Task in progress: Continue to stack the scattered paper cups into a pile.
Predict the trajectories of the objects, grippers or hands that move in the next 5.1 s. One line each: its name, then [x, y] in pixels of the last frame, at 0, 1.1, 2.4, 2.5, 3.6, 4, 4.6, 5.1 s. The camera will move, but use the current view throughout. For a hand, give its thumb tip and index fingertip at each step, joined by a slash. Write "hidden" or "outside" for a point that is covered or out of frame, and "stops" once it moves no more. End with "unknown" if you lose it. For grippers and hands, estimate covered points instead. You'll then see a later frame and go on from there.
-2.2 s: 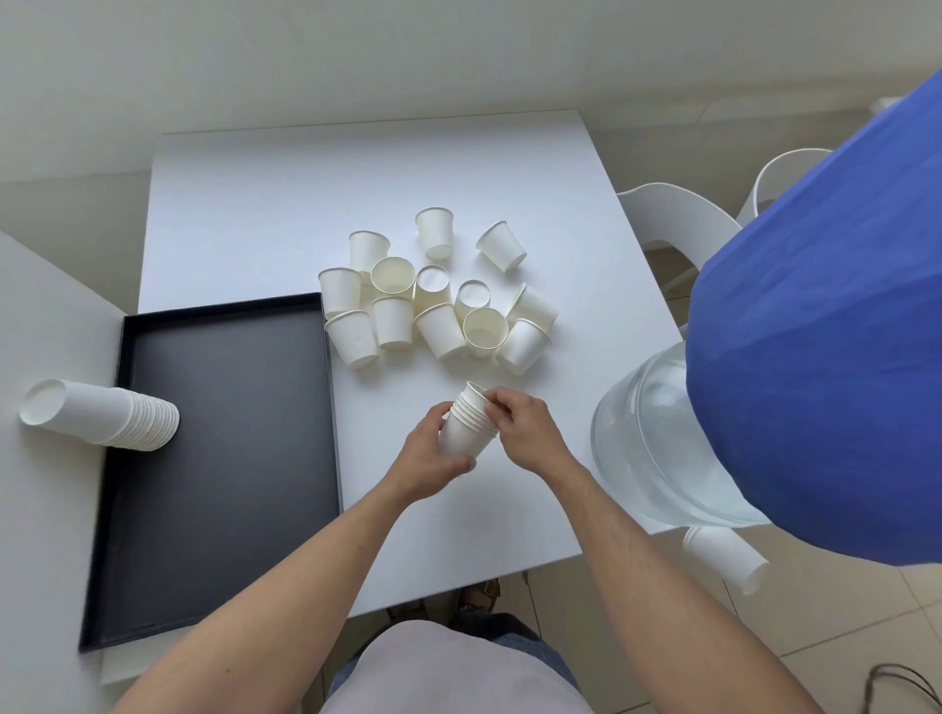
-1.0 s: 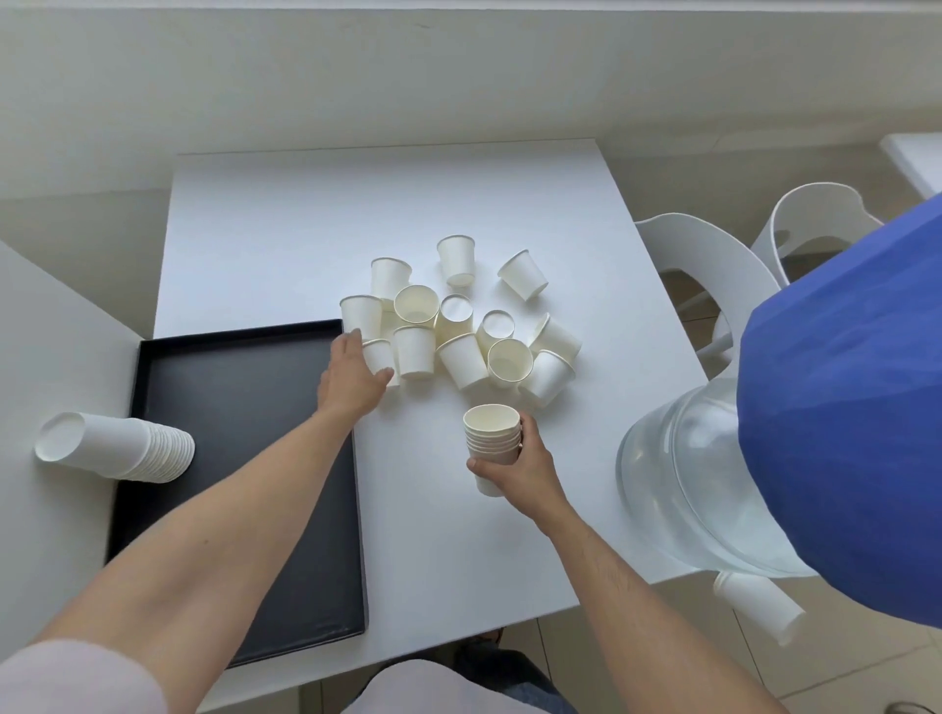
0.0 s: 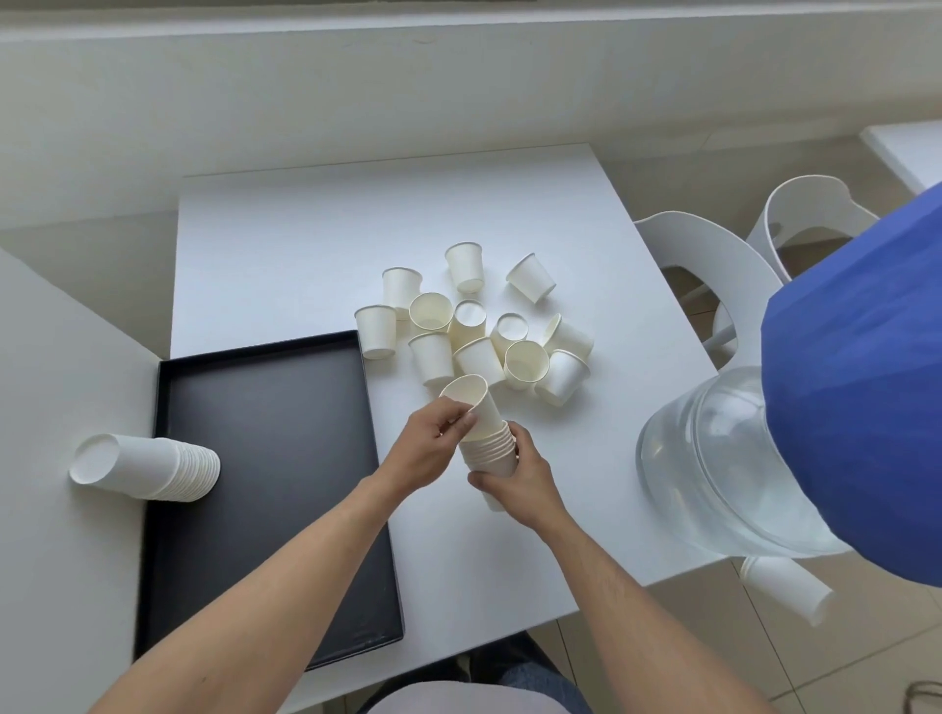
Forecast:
stack of white paper cups: [490, 458] [506, 431] [501, 431] [504, 432] [532, 431] [552, 435] [564, 444] [560, 430]
white paper cup: [480, 361] [480, 361] [480, 361] [480, 361] [527, 406] hidden hidden hidden
white paper cup: [525, 365] [525, 365] [525, 365] [525, 365] [525, 365] [525, 365] [505, 379] [552, 406]
left hand: [470, 415]/[476, 424] [454, 364]/[423, 307] [487, 381]/[471, 390] [472, 374]/[453, 361] [511, 412]/[517, 416] [526, 396]/[524, 374] [489, 385]/[491, 388] [537, 414]/[541, 417]
right hand: [474, 478]/[493, 429] [493, 458]/[512, 409] [490, 465]/[504, 416] [496, 466]/[510, 417] [519, 466]/[536, 421] [540, 469]/[561, 424] [554, 479]/[571, 434] [546, 468]/[564, 422]

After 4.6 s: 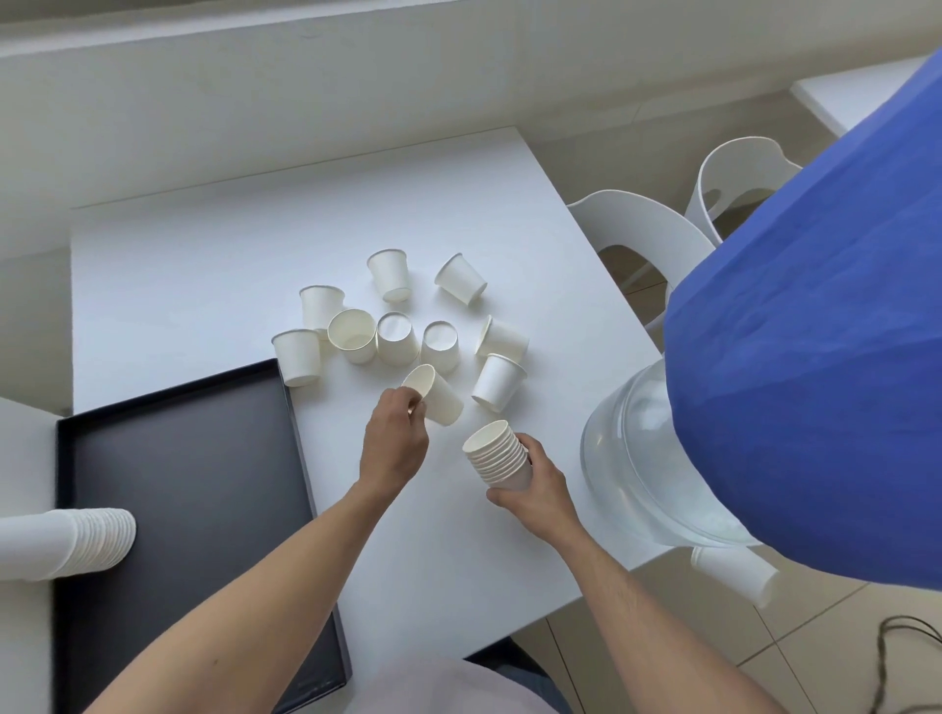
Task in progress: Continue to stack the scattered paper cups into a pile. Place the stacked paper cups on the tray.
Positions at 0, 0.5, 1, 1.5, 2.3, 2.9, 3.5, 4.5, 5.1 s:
stack of white paper cups: [499, 456] [491, 444] [527, 455] [531, 461] [460, 460] [396, 468] [197, 553] [37, 615] [44, 615]
white paper cup: [434, 395] [482, 419] hidden hidden hidden hidden hidden hidden hidden
white paper cup: [497, 383] [497, 383] [508, 380] [484, 407] [447, 429] hidden hidden hidden hidden
left hand: [415, 404]/[418, 406] [464, 431]/[469, 433] [504, 390]/[507, 356] [484, 404]/[481, 392] [436, 439]/[445, 451] [394, 459]/[363, 432] [147, 569]/[153, 555] [86, 621]/[85, 627] [209, 587]/[173, 613]
right hand: [491, 495]/[506, 444] [479, 485]/[496, 434] [514, 493]/[535, 444] [522, 501]/[538, 454] [453, 507]/[466, 449] [388, 507]/[411, 436] [190, 591]/[187, 517] [73, 615]/[53, 598] [233, 528]/[230, 495]

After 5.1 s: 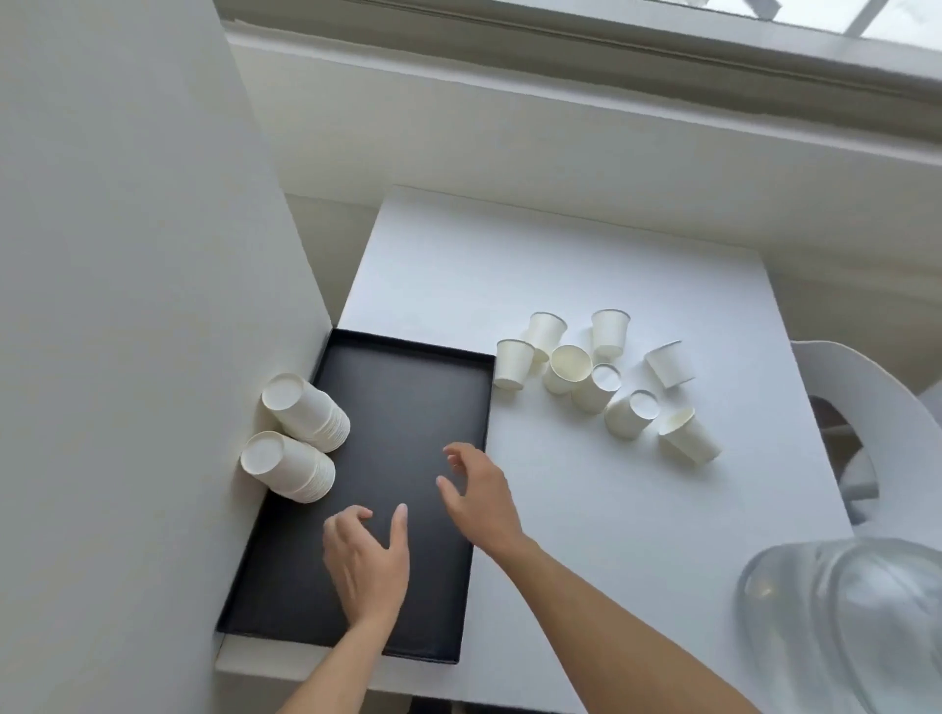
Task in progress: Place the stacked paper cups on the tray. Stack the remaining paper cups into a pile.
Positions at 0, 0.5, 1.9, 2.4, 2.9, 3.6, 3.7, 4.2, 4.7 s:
white paper cup: [689, 436] [689, 436] [653, 487] [650, 479] [616, 479] [638, 463] [644, 468] [637, 471] [612, 469]
white paper cup: [633, 414] [633, 414] [604, 474] [585, 439] [615, 429] [640, 443] [646, 448] [638, 452] hidden
white paper cup: [567, 368] [567, 368] [567, 368] [567, 368] [567, 368] [567, 368] [570, 364] [543, 378] [617, 432]
left hand: [403, 514]/[371, 518] [603, 463]/[594, 434] [630, 460]/[592, 461] [616, 442]/[578, 427] [643, 453]/[613, 430] [616, 408]/[606, 397] [591, 405]/[587, 377] [552, 381]/[549, 392] [615, 425]/[620, 433]
right hand: [440, 477]/[444, 449] [677, 472]/[698, 445] [643, 498]/[677, 480] [642, 496]/[676, 470] [613, 505]/[635, 461] [630, 482]/[657, 453] [635, 486]/[663, 456] [632, 491]/[657, 458] [608, 489]/[629, 449]

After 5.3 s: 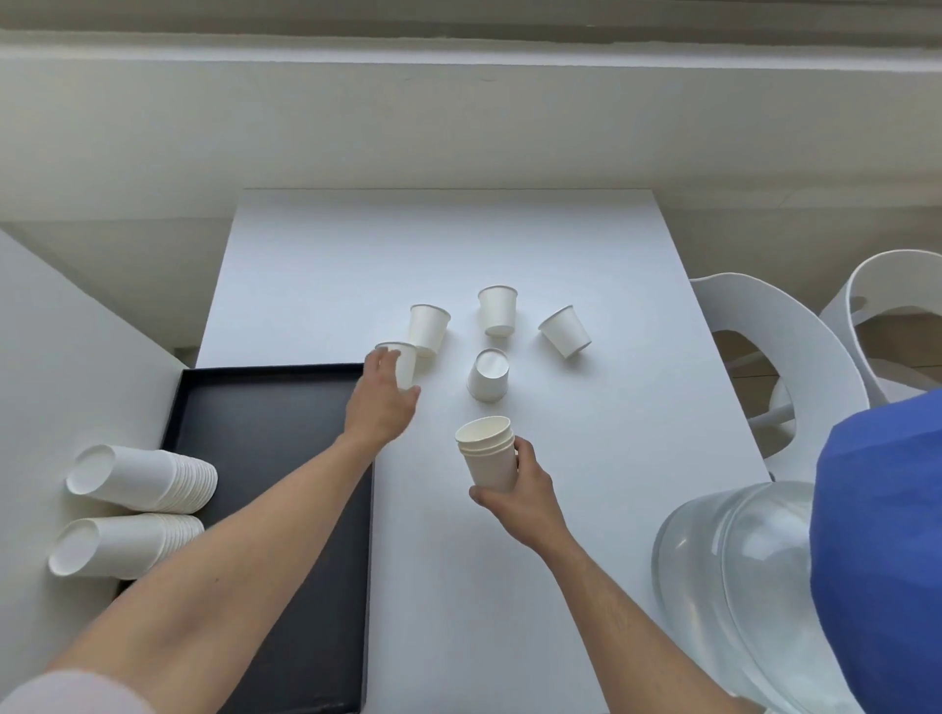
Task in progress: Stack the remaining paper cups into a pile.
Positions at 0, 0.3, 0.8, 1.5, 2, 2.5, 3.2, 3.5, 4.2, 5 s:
white paper cup: [490, 461] [498, 467] [499, 467] [496, 453] [519, 451] [530, 458] [522, 465] [518, 462] [541, 475] [536, 475]
white paper cup: [399, 364] [411, 362] [424, 405] [495, 420] hidden hidden hidden hidden hidden hidden
white paper cup: [427, 328] [427, 328] [427, 328] [427, 328] [427, 328] [482, 342] [510, 373] [526, 424] hidden hidden
white paper cup: [490, 374] [490, 374] [490, 374] [490, 374] [490, 374] [490, 374] [490, 374] [490, 374] [505, 379] [460, 423]
left hand: [415, 385]/[395, 355] [415, 378]/[394, 337] [428, 399]/[401, 412] [491, 418]/[478, 439] [470, 339]/[474, 319] [459, 355]/[461, 332] [492, 378]/[470, 394] [517, 430]/[495, 441] [520, 392]/[511, 348] [470, 410]/[428, 399]
right hand: [475, 490]/[499, 442] [483, 495]/[507, 449] [486, 496]/[507, 450] [478, 476]/[503, 434] [500, 475]/[528, 435] [512, 482]/[539, 441] [505, 491]/[530, 447] [499, 490]/[525, 445] [520, 498]/[550, 458] [516, 499]/[545, 456]

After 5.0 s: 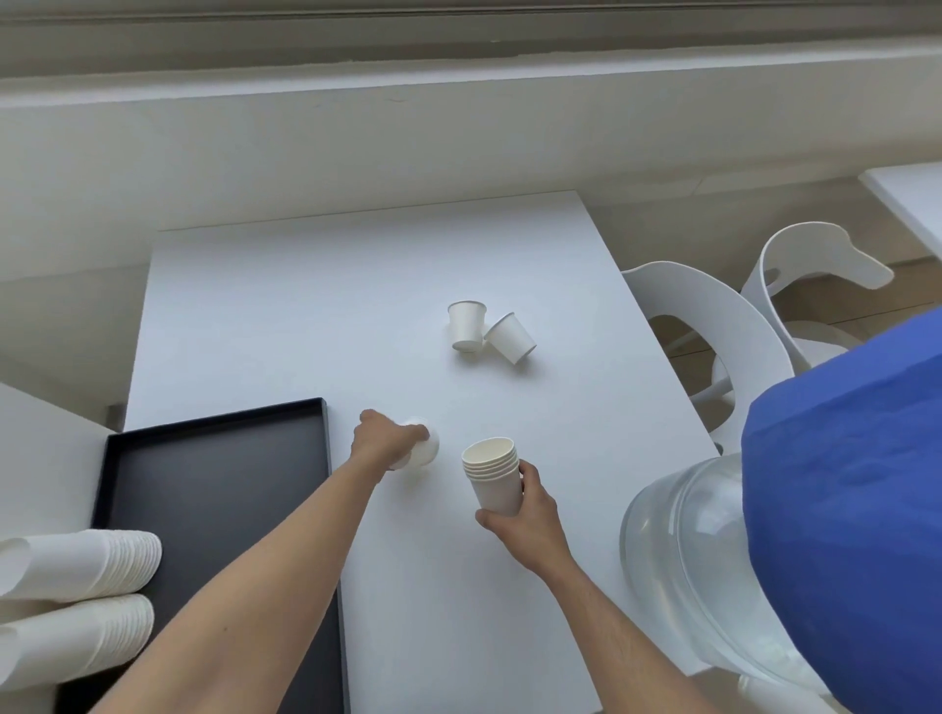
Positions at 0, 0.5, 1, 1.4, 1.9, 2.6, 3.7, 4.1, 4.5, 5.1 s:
white paper cup: [496, 487] [494, 490] [490, 507] [489, 484] [505, 453] [511, 423] [515, 437] [523, 431] [540, 440] [550, 449]
white paper cup: [417, 446] [435, 480] [444, 442] [477, 444] hidden hidden hidden hidden hidden hidden
white paper cup: [467, 325] [467, 325] [467, 325] [467, 325] [467, 325] [470, 331] [483, 354] [523, 385] hidden hidden
left hand: [424, 431]/[380, 426] [442, 470]/[432, 456] [455, 451]/[430, 435] [489, 467]/[470, 444] [468, 380]/[459, 374] [470, 338]/[445, 319] [467, 346]/[458, 371] [516, 389]/[505, 418] [505, 341]/[484, 328] [507, 356]/[504, 361]
right hand: [479, 515]/[503, 467] [476, 519]/[500, 468] [475, 541]/[496, 483] [470, 515]/[494, 463] [488, 480]/[512, 435] [495, 443]/[519, 405] [503, 462]/[521, 421] [506, 454]/[528, 412] [523, 461]/[550, 422] [534, 471]/[560, 432]

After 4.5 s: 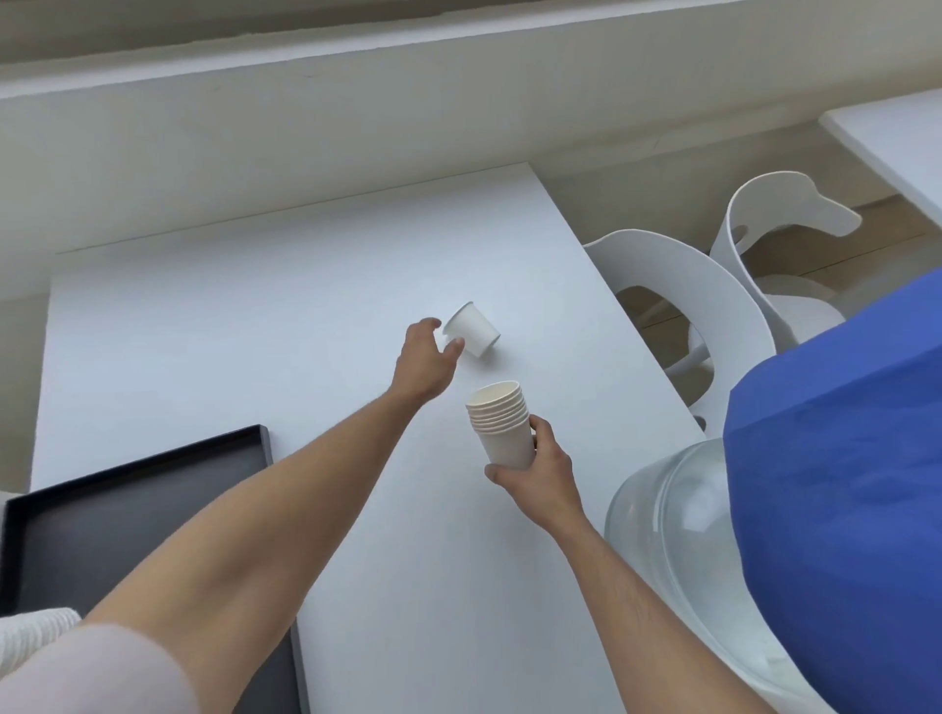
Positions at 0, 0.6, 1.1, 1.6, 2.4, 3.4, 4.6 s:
white paper cup: [506, 443] [519, 452] [516, 472] [503, 494] outside outside outside
white paper cup: [473, 330] [479, 342] [485, 397] [495, 445] hidden hidden hidden
white paper cup: [802, 711] [802, 711] [802, 711] [802, 711] [802, 711] outside outside
left hand: [458, 337]/[436, 324] [465, 352]/[463, 357] [464, 380]/[470, 388] [486, 453]/[488, 441] outside/[470, 639] outside outside
right hand: [490, 470]/[516, 421] [503, 479]/[527, 432] [500, 504]/[523, 452] [482, 528]/[510, 468] outside/[516, 686] outside/[854, 709] outside

